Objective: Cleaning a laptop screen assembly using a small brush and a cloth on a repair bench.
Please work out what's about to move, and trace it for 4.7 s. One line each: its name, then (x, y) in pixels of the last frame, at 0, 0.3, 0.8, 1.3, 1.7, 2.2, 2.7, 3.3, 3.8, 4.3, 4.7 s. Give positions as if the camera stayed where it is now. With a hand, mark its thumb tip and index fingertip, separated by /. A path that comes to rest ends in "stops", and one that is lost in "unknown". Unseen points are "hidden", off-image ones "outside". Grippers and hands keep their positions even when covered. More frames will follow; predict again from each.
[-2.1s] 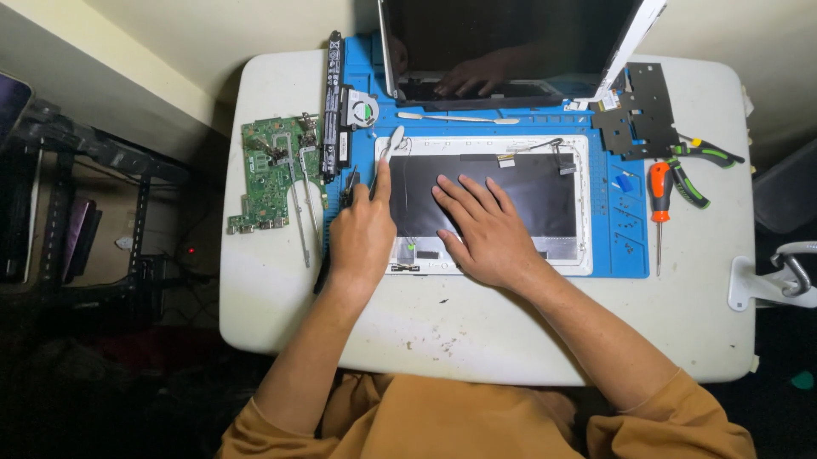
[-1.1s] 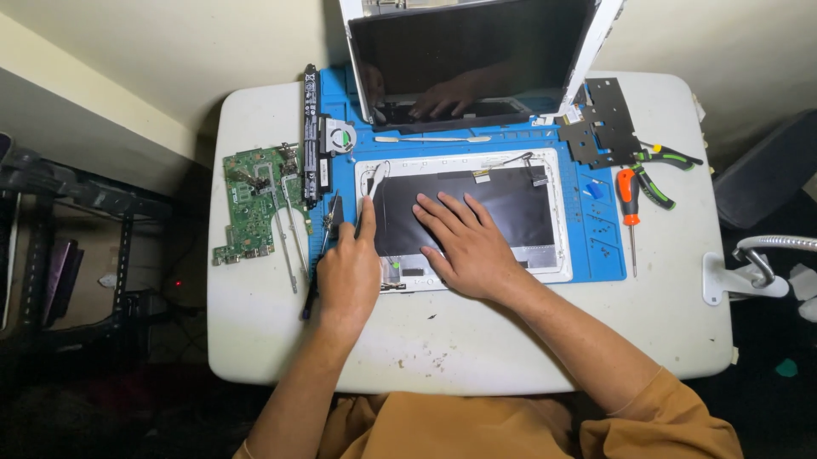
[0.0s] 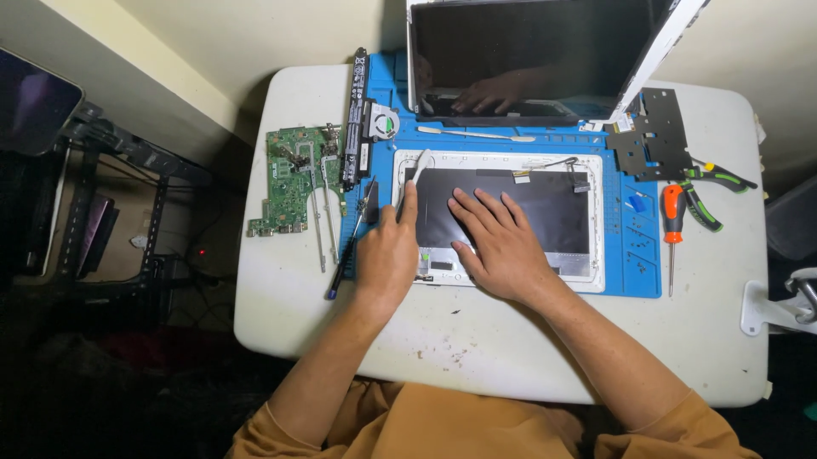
white toothbrush with dark grip: (412, 181) (395, 172) (421, 189) (437, 172) (453, 187) (422, 173) (466, 195) (492, 185) (488, 170) (473, 189) (422, 219)
left hand: (398, 236)/(411, 188) (384, 228)/(393, 181) (409, 240)/(418, 193) (423, 220)/(434, 177) (433, 237)/(450, 194) (406, 228)/(416, 181) (437, 238)/(462, 198) (464, 221)/(490, 188) (455, 205)/(486, 175) (443, 229)/(469, 193) (400, 262)/(422, 224)
right hand: (454, 245)/(451, 206) (454, 245)/(451, 206) (455, 245)/(452, 206) (453, 248)/(466, 222) (455, 248)/(466, 221) (454, 247)/(466, 220) (456, 244)/(469, 228) (466, 244)/(478, 244) (475, 239)/(481, 248) stops

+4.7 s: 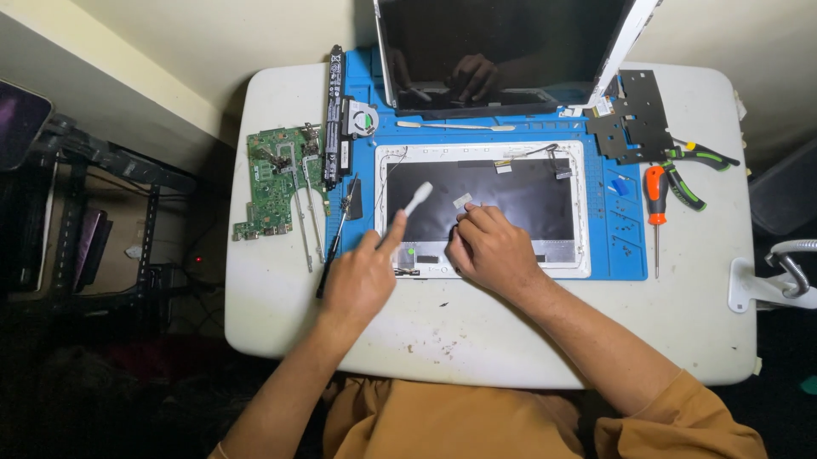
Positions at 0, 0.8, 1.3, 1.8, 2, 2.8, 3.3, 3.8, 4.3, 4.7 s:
white toothbrush with dark grip: (405, 213) (361, 192) (360, 183) (374, 250) (367, 195) (405, 199) (412, 162) (413, 163) (421, 189) (450, 203)
left hand: (384, 257)/(405, 218) (325, 221)/(355, 198) (322, 213)/(355, 188) (325, 265)/(364, 258) (328, 233)/(362, 202) (364, 222)/(401, 206) (379, 195)/(409, 166) (377, 190)/(407, 168) (382, 221)/(416, 194) (415, 233)/(449, 209)
right hand: (458, 230)/(463, 239) (456, 230)/(463, 239) (469, 210)/(471, 206) (471, 208)/(470, 195) (471, 210)/(469, 197) (499, 186)/(492, 183) (507, 185)/(502, 178) (507, 185)/(504, 178) (521, 175)/(520, 164) (528, 194)/(524, 174)

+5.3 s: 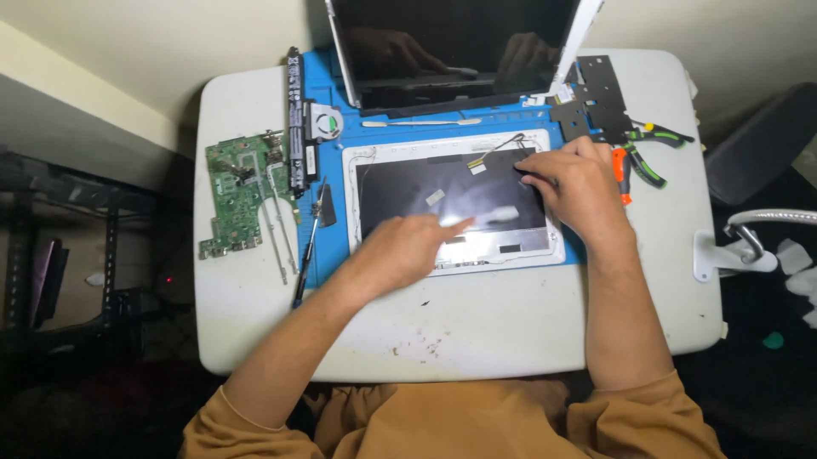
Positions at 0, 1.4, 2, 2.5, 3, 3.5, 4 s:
white toothbrush with dark grip: (475, 221) (519, 167) (523, 248) (529, 223) (526, 250) (525, 235) (506, 276)
left hand: (433, 238)/(466, 230) (481, 188)/(511, 170) (480, 249)/(509, 250) (485, 234)/(521, 228) (484, 260)/(518, 257) (478, 255)/(516, 243) (450, 272)/(502, 271)
right hand: (525, 179)/(524, 169) (554, 163)/(547, 143) (554, 166)/(552, 150) stops

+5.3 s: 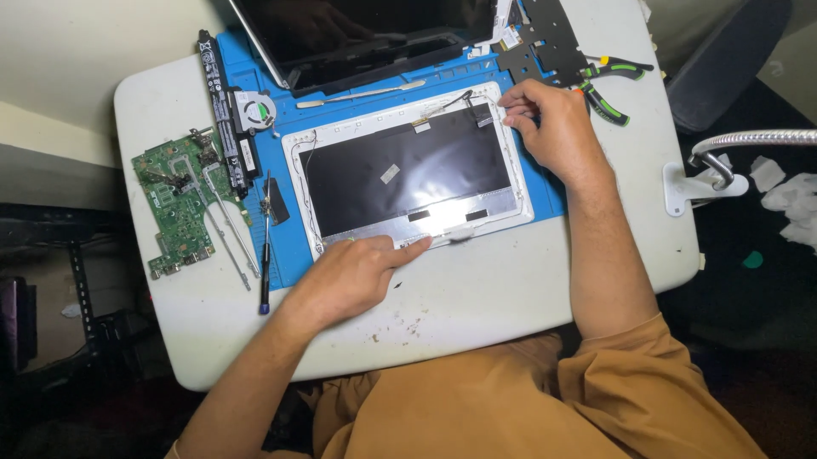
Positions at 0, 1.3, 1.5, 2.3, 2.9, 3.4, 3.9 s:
white toothbrush with dark grip: (434, 238) (310, 277) (309, 284) (279, 275) (222, 222) (177, 234) (312, 274)
metal laptop hinge with long bracket: (206, 203) (206, 203) (206, 203) (206, 203) (206, 203) (181, 215) (320, 217)
left hand: (378, 260)/(429, 238) (290, 334)/(308, 291) (296, 337)/(313, 291) (266, 318)/(279, 282) (238, 248)/(231, 247) (205, 262)/(204, 261) (351, 282)/(355, 282)
right hand: (511, 118)/(503, 108) (393, 217)/(381, 191) (393, 217)/(380, 189) (392, 217)/(375, 188) (380, 228)/(372, 211) (378, 226)/(368, 211) (327, 241)/(311, 219)

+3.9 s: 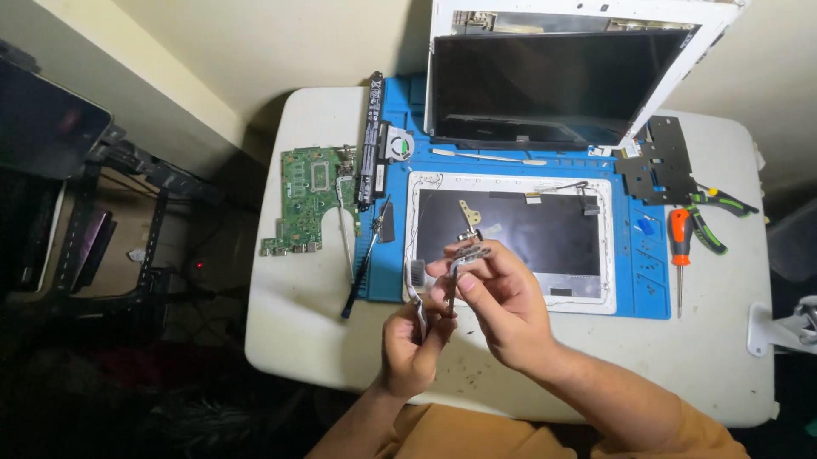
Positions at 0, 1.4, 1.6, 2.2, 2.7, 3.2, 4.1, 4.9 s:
white toothbrush with dark grip: (416, 298) (393, 290) (378, 282) (392, 272) (367, 261) (428, 270) (439, 254) (479, 276)
metal laptop hinge with long bracket: (462, 255) (406, 262) (414, 266) (429, 262) (441, 263) (477, 252) (495, 245) (530, 246)
left hand: (450, 317)/(451, 318) (366, 313)/(374, 300) (354, 304)/(364, 293) (366, 296)/(378, 285) (347, 290)/(360, 280) (402, 290)/(412, 277) (410, 277)/(421, 263) (445, 297)/(456, 286)
right hand: (464, 277)/(450, 254) (413, 277)/(404, 286) (414, 273)/(413, 289) (429, 274)/(427, 284) (440, 276)/(430, 264) (476, 268)/(465, 251) (494, 262)/(484, 245) (529, 262)/(513, 231)

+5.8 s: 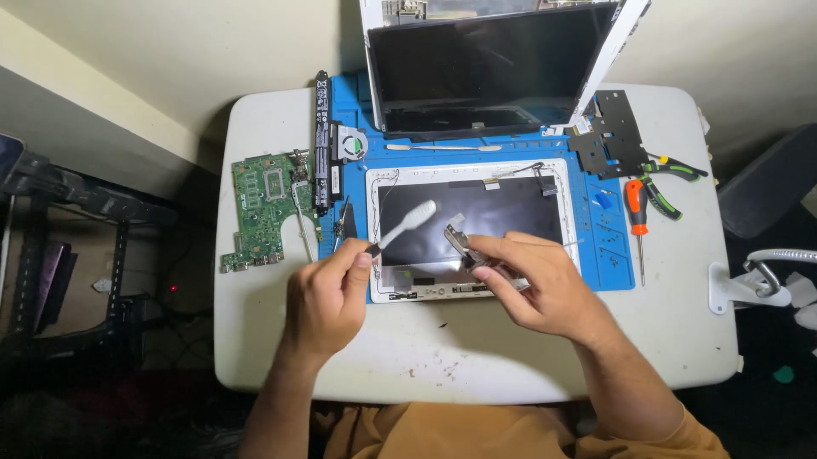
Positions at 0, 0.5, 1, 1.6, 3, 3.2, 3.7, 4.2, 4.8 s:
white toothbrush with dark grip: (388, 237) (404, 234) (438, 256) (426, 233) (447, 241) (441, 237) (454, 250) (463, 257) (402, 213)
metal laptop hinge with long bracket: (479, 259) (498, 257) (498, 258) (495, 239) (470, 223) (464, 225) (482, 216) (479, 209) (506, 214)
left hand: (362, 258)/(378, 262) (384, 227)/(353, 242) (419, 250)/(385, 260) (409, 242)/(380, 255) (440, 276)/(445, 290) (436, 274)/(438, 287) (439, 288)/(455, 296) (442, 287)/(448, 284) (384, 249)/(392, 246)
right hand: (483, 265)/(464, 244) (501, 262)/(487, 252) (500, 267)/(486, 259) (497, 247)/(485, 228) (488, 236)/(471, 214) (482, 234)/(466, 213) (485, 223)/(482, 200) (483, 223)/(480, 198) (510, 229)/(496, 198)

